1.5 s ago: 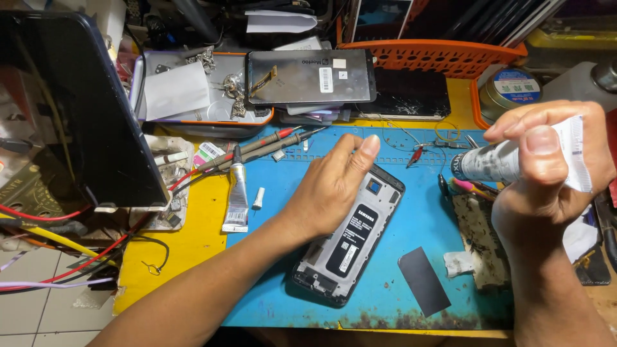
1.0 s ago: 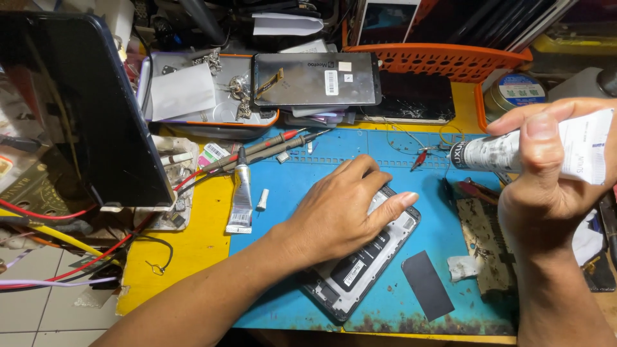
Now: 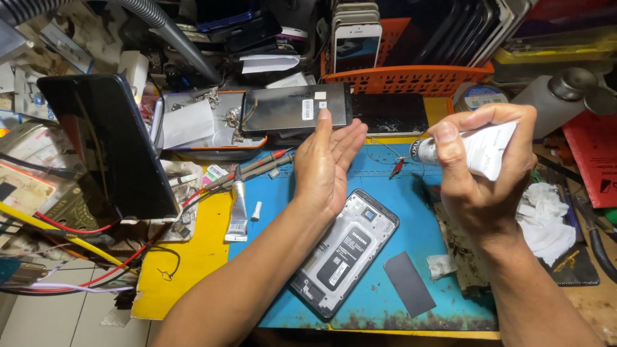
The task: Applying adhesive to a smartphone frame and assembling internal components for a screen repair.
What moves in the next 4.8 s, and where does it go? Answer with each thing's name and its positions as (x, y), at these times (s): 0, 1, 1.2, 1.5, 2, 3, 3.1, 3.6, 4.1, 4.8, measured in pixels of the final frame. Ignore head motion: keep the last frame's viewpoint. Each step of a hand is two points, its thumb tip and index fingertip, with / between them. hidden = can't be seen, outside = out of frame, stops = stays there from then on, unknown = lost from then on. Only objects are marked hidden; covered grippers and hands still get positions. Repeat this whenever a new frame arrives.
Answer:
white SUXUN glue tube: (463, 149) (458, 138) (448, 143) (444, 141) (437, 143) (425, 145) (424, 145) (420, 153) (442, 169) (410, 270)
phone screen panel with flex cable: (294, 108) (348, 135) (354, 138) (358, 141) (355, 139) (345, 133) (345, 132) (335, 129) (340, 131) (330, 223)
left hand: (325, 111)/(346, 119) (366, 175)/(360, 198) (367, 178)/(364, 191) (370, 183)/(364, 197) (367, 179)/(360, 198) (362, 174)/(360, 192) (361, 173)/(357, 195) (358, 169)/(338, 202) (368, 180)/(369, 188) (352, 257)/(358, 265)
right hand: (444, 124)/(471, 120) (453, 157)/(500, 137) (439, 164)/(488, 146) (431, 165)/(479, 146) (423, 163)/(468, 148) (411, 165)/(453, 151) (411, 166)/(453, 150) (411, 165)/(446, 153) (420, 184)/(453, 135) (386, 272)/(409, 250)

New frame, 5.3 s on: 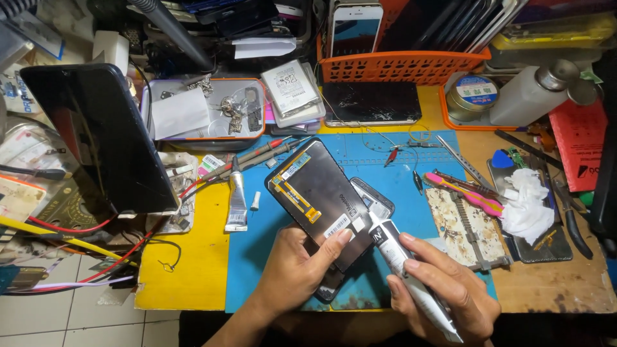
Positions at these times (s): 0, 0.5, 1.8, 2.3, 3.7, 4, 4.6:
white SUXUN glue tube: (410, 275) (415, 283) (446, 194) (428, 193) (424, 205) (422, 211) (417, 227)
phone screen panel with flex cable: (323, 200) (317, 198) (352, 228) (358, 232) (354, 227) (353, 224) (348, 219)
left hand: (348, 234)/(346, 250) (342, 226)/(326, 256) (335, 203)/(372, 192) (346, 207)/(371, 185) (344, 200)/(368, 177) (341, 198)/(365, 179) (337, 192)/(365, 197)
right hand: (389, 272)/(411, 262) (396, 281)/(416, 274) (455, 200)/(452, 170) (441, 196)/(432, 173) (436, 209)/(429, 183) (432, 216)/(426, 191) (424, 232)/(421, 204)

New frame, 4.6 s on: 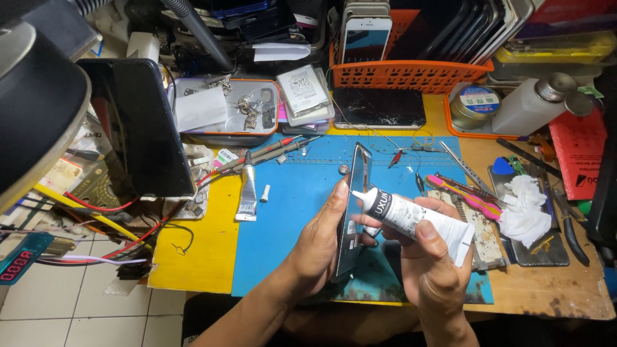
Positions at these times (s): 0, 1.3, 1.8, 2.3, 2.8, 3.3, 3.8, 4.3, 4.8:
white SUXUN glue tube: (416, 222) (403, 248) (395, 265) (393, 273) (399, 272) (408, 273) (419, 269) (459, 248) (486, 231)
phone screen panel with flex cable: (352, 212) (342, 201) (338, 196) (334, 192) (334, 190) (331, 191) (330, 191) (327, 193) (292, 184)
left hand: (342, 185)/(369, 193) (329, 173)/(370, 194) (322, 167)/(366, 189) (313, 164)/(363, 183) (311, 165)/(361, 179) (307, 167)/(361, 180) (306, 166)/(363, 182) (307, 166)/(358, 188) (295, 173)/(302, 175)
right hand: (423, 226)/(421, 201) (410, 255)/(401, 229) (402, 270)/(393, 244) (399, 281)/(392, 254) (403, 278)/(395, 253) (411, 278)/(404, 251) (415, 271)/(412, 249) (453, 251)/(460, 223) (487, 243)/(503, 218)

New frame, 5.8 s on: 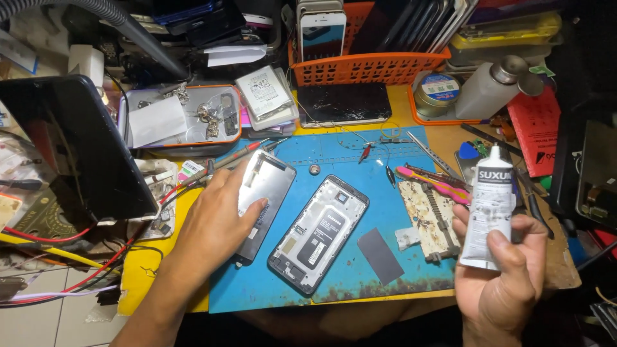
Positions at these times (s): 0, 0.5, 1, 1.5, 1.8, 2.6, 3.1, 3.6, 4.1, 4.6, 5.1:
white SUXUN glue tube: (490, 210) (411, 223) (306, 246) (270, 289) (244, 275) (278, 256) (279, 256) (280, 256) (281, 256) (279, 258) (284, 260)
small white glue cap: (225, 203) (225, 203) (225, 203) (225, 203) (246, 205) (309, 211) (313, 216) (316, 214) (316, 215) (320, 219) (321, 218)
left hand: (262, 202)/(251, 155) (264, 201)/(246, 158) (314, 253)/(317, 232) (287, 290)/(293, 265) (262, 275)/(268, 239) (295, 256)/(304, 214) (296, 257)/(307, 216) (297, 258)/(310, 217) (298, 258)/(311, 217) (296, 261)/(311, 219) (298, 264)/(315, 224)
right hand: (493, 240)/(513, 223) (416, 249)/(438, 234) (324, 287)/(327, 264) (243, 204)/(234, 200) (219, 193)/(232, 192) (321, 221)/(318, 210) (328, 224)/(321, 214) (333, 223)/(325, 212) (331, 222)/(324, 211) (335, 228)/(325, 220) (336, 225)/(327, 216)

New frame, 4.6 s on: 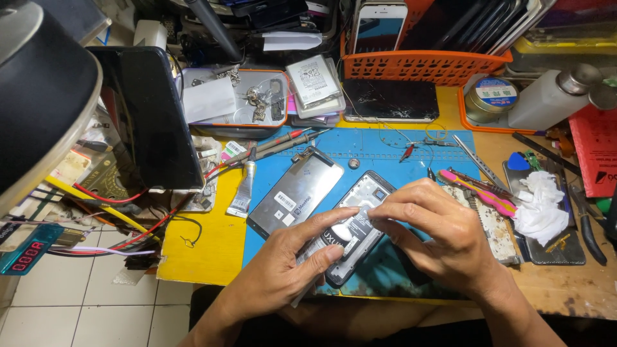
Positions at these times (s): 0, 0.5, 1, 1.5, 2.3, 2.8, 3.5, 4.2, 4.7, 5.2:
white SUXUN glue tube: (323, 245) (327, 247) (327, 247) (329, 257) (344, 259) (344, 253) (446, 229) (584, 230) outside outside
small white glue cap: (365, 212) (368, 211) (366, 213) (369, 233) (373, 247) (381, 241) hidden hidden hidden hidden
small silver and yellow glue tube: (242, 188) (242, 188) (242, 188) (242, 188) (242, 188) (242, 188) (378, 187) (616, 186) outside outside
left hand: (341, 249)/(358, 210) (342, 253)/(360, 216) (343, 252)/(361, 216) (345, 269)/(370, 233) (361, 277)/(364, 244) (362, 272)/(365, 238) (250, 187)/(247, 159) (376, 236)/(368, 192) unknown
right hand: (380, 223)/(371, 214) (382, 220)/(375, 209) (382, 223)/(375, 210) (390, 242)/(370, 230) (377, 247)/(379, 254) (384, 246)/(382, 238) (503, 184)/(485, 189) outside outside outside

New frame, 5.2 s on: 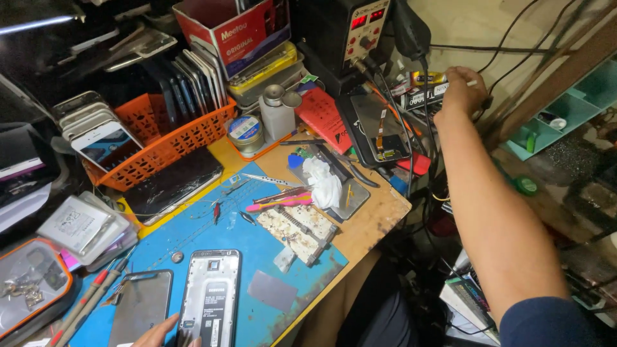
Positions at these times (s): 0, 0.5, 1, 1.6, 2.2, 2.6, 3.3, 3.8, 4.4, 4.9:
white SUXUN glue tube: (424, 96) (425, 104) (429, 113) hidden hidden hidden hidden hidden hidden hidden
phone screen panel with flex cable: (142, 312) (142, 312) (142, 312) (142, 312) (142, 312) (150, 324) (153, 328) (143, 324) (216, 294) (216, 296)
small silver and yellow glue tube: (430, 78) (416, 91) (416, 91) hidden hidden hidden hidden hidden hidden hidden
crumpled white tissue: (323, 182) (323, 182) (323, 182) (323, 182) (323, 182) (323, 182) (323, 182) (322, 187) (281, 216) (294, 171)
left hand: (203, 336)/(176, 311) (192, 338)/(168, 314) (181, 339)/(165, 315) (191, 333)/(160, 305) (178, 336)/(167, 308) outside/(75, 339) (117, 325)/(102, 328) (97, 335)/(98, 343) (168, 308)/(185, 287) (167, 309)/(184, 287)
right hand: (449, 71)/(456, 70) (448, 94)/(447, 96) (458, 82)/(454, 69) outside/(207, 313) (202, 337)/(188, 299) (168, 333)/(143, 295) outside (306, 178)/(316, 167) (264, 222)/(258, 199) (282, 172)/(276, 167)

